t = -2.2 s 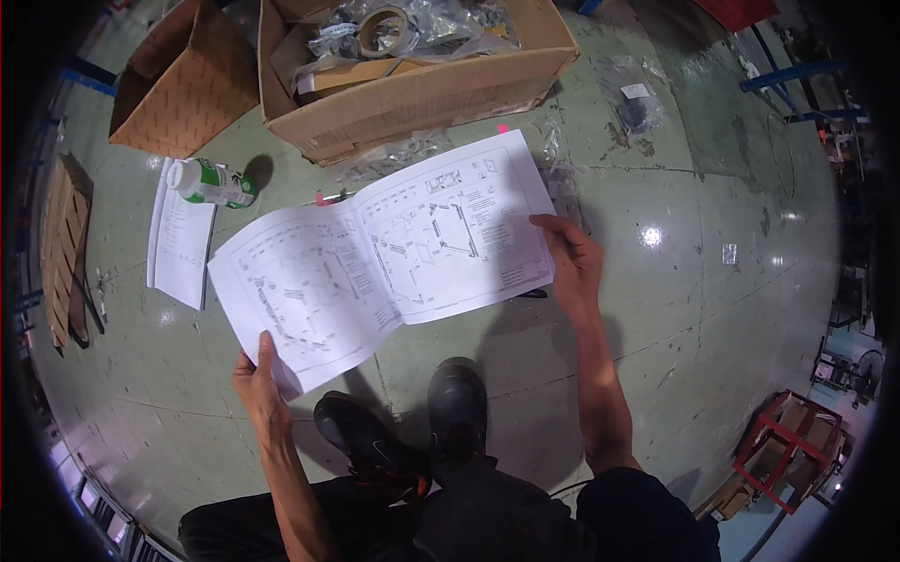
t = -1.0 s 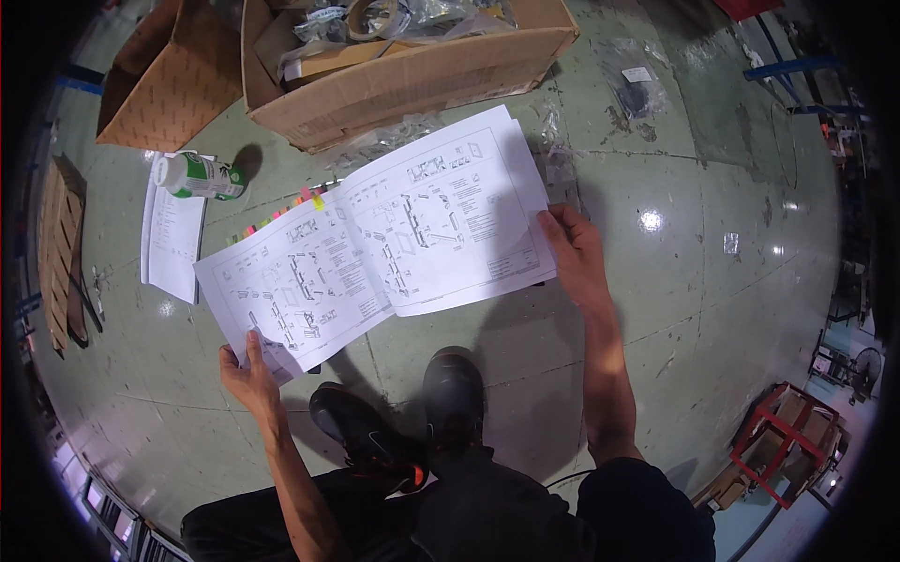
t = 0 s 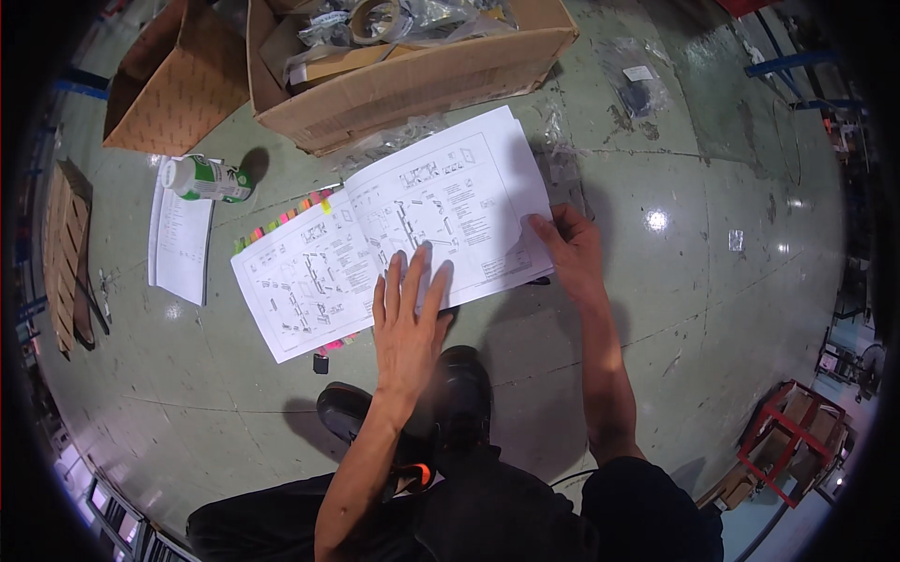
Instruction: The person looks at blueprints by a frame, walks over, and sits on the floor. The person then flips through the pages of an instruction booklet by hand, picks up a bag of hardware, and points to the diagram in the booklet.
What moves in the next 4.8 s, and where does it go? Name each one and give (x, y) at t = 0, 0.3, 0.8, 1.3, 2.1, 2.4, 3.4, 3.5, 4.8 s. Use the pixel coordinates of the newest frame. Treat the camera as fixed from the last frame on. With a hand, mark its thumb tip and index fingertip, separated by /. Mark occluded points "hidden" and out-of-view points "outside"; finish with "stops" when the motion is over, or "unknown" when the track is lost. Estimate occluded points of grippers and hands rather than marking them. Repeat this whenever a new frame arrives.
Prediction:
left hand: (448, 321)/(444, 270) (440, 310)/(428, 270) (364, 312)/(321, 294) (451, 319)/(430, 301) (454, 304)/(448, 247) (441, 296)/(450, 241) (420, 269)/(413, 249) (421, 268)/(415, 247) (460, 286)/(481, 248)
right hand: (535, 219)/(536, 224) (535, 222)/(538, 226) (547, 220)/(556, 217) (539, 223)/(547, 202) (551, 219)/(557, 206) (580, 225)/(560, 210) (503, 248)/(523, 207) (505, 250)/(526, 208) (494, 236)/(508, 207)

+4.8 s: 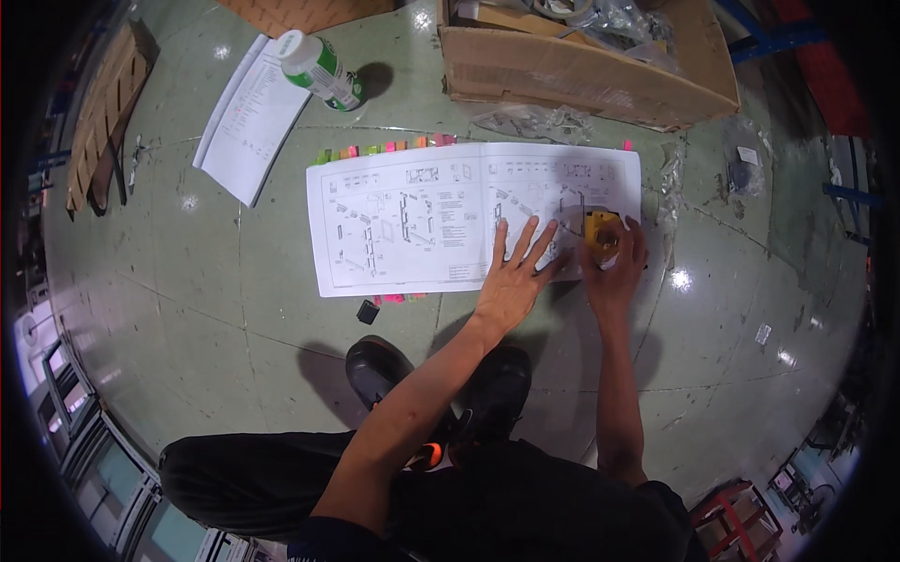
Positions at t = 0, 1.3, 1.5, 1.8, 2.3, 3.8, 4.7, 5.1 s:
clear labeled bag of black hardware: (744, 166) (744, 166) (744, 166) (744, 166) (724, 156) (746, 171) stops
left hand: (532, 282)/(567, 254) (531, 283)/(569, 255) (527, 281)/(568, 254) (509, 282)/(551, 258) (498, 283)/(542, 257) (541, 285)/(551, 267) stops
right hand: (587, 248)/(610, 226) (695, 190)/(707, 181) (707, 180)/(746, 169) unknown

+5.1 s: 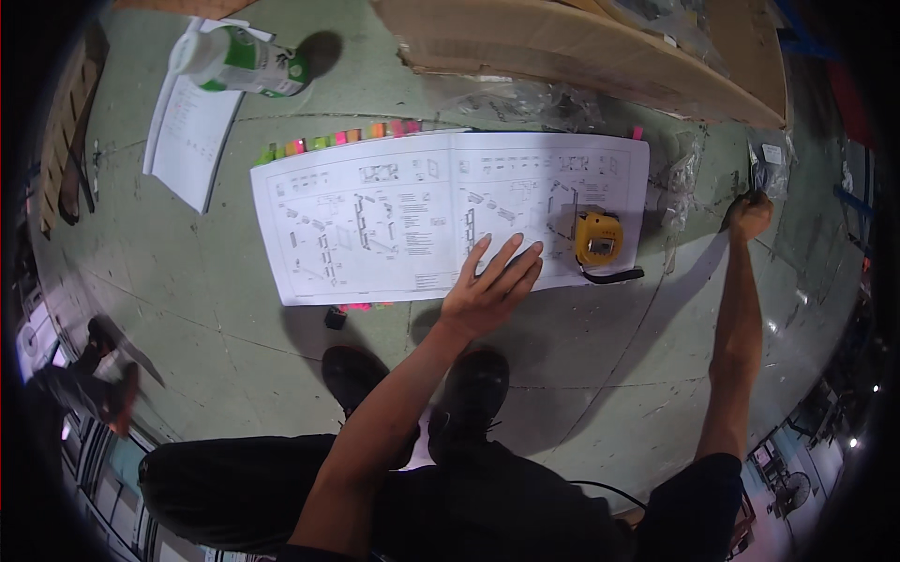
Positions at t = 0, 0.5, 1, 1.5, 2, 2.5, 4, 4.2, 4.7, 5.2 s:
clear labeled bag of black hardware: (766, 167) (840, 234) (613, 440) (478, 417) (491, 381) (440, 315) stops
left hand: (521, 278)/(534, 262) (476, 343)/(500, 322) (376, 434)/(389, 422) (300, 520)/(339, 518) (176, 526)/(194, 551) (178, 493)/(233, 541) (376, 419)/(340, 402) (370, 421)/(343, 406) (371, 423)/(335, 415) (370, 422)/(336, 415)
right hand: (750, 194)/(756, 186) (856, 274)/(858, 269) (686, 454)/(684, 447) (544, 454)/(550, 456) (459, 515)/(464, 497) (454, 476)/(451, 456) (513, 426)/(502, 402) (511, 421)/(505, 403) (509, 428)/(508, 407) (510, 430)/(512, 409)

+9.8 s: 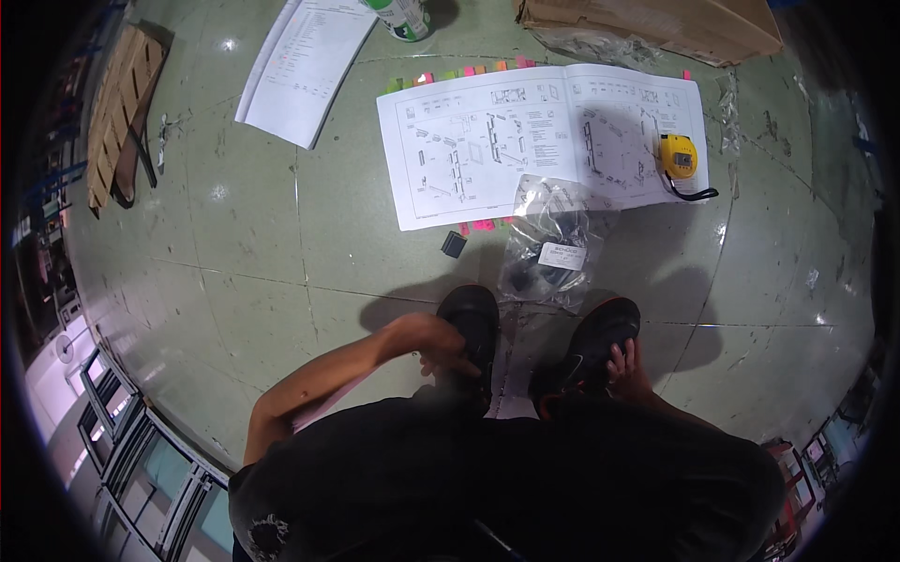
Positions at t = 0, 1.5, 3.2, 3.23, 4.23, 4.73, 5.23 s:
left hand: (475, 373)/(436, 373) (414, 219)/(406, 167) (465, 281)/(469, 233) (466, 281)/(469, 233) (478, 281)/(467, 254) (474, 277)/(459, 257) (473, 277)/(457, 254)

